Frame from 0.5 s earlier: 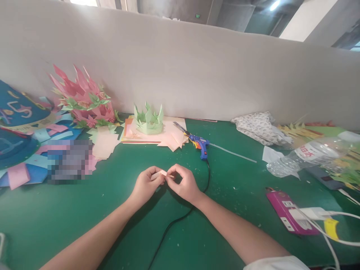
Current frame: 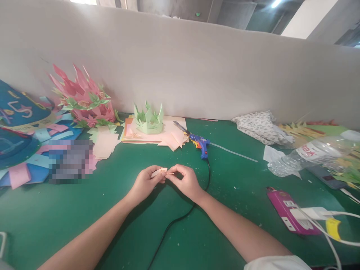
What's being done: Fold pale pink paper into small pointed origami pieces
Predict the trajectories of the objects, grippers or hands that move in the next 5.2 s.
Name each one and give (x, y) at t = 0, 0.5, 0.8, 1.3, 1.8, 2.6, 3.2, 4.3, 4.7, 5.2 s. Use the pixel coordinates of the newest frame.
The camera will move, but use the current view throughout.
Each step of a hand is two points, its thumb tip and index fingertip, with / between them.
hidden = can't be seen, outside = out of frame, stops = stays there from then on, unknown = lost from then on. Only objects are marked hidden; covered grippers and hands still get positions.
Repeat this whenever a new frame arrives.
small folded pale pink paper: (163, 171) (163, 172) (163, 172) (163, 173) (163, 172) (163, 171) (164, 173) (162, 181) (164, 176) (163, 176)
left hand: (166, 171)/(166, 172) (166, 172)/(164, 175) (166, 172)/(165, 175) (168, 175)/(168, 174) (166, 171)/(166, 173) (168, 171)/(167, 177) (168, 174)/(167, 176) (167, 175)/(167, 181) (168, 174)/(165, 181) (165, 175)/(165, 178)
right hand: (167, 174)/(167, 175) (167, 174)/(167, 177) (167, 175)/(168, 177) (169, 173)/(171, 176) (167, 173)/(168, 174) (168, 172)/(169, 177) (167, 175)/(166, 166) (169, 178)/(168, 179) (170, 170)/(168, 170) (167, 173)/(167, 175)

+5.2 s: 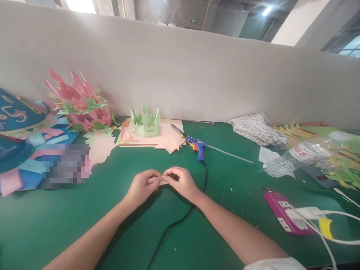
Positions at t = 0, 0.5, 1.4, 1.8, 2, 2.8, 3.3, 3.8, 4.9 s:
small folded pale pink paper: (160, 179) (157, 172) (158, 170) (163, 172) (164, 173) (165, 176) stops
left hand: (162, 178)/(162, 182) (162, 174)/(156, 163) (160, 173)/(154, 172) (163, 174)/(163, 172) (161, 172)/(162, 176) (162, 174)/(159, 180) stops
right hand: (164, 176)/(163, 179) (167, 172)/(166, 174) (161, 180)/(163, 184) (167, 173)/(163, 165) (167, 175)/(163, 168) (164, 177)/(162, 175) stops

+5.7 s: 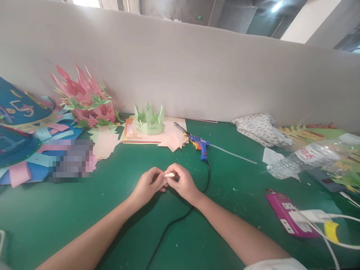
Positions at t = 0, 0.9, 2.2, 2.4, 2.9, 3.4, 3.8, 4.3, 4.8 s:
small folded pale pink paper: (168, 175) (164, 171) (162, 169) (162, 169) (161, 167) (159, 168) (159, 168) (163, 168) (162, 173)
left hand: (167, 173)/(165, 179) (165, 172)/(163, 171) (165, 174)/(163, 170) (165, 174)/(163, 170) (163, 168)/(164, 168) (163, 169)/(162, 168) (163, 169)/(163, 167) (162, 166)/(165, 166) (164, 170)/(164, 171)
right hand: (168, 176)/(166, 175) (166, 174)/(172, 172) (167, 173)/(163, 175) (167, 174)/(162, 175) (166, 174)/(166, 168) (164, 177)/(161, 170) (166, 176)/(161, 170) (166, 175)/(166, 169) (164, 174)/(164, 174)

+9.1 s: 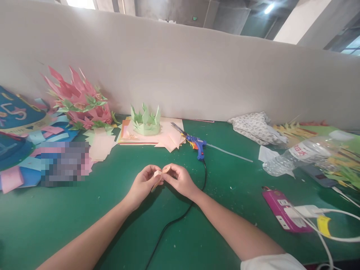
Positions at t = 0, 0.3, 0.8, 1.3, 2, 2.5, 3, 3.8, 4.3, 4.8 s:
small folded pale pink paper: (159, 173) (162, 172) (161, 175) (161, 175) (159, 181) (161, 181) (159, 175) stops

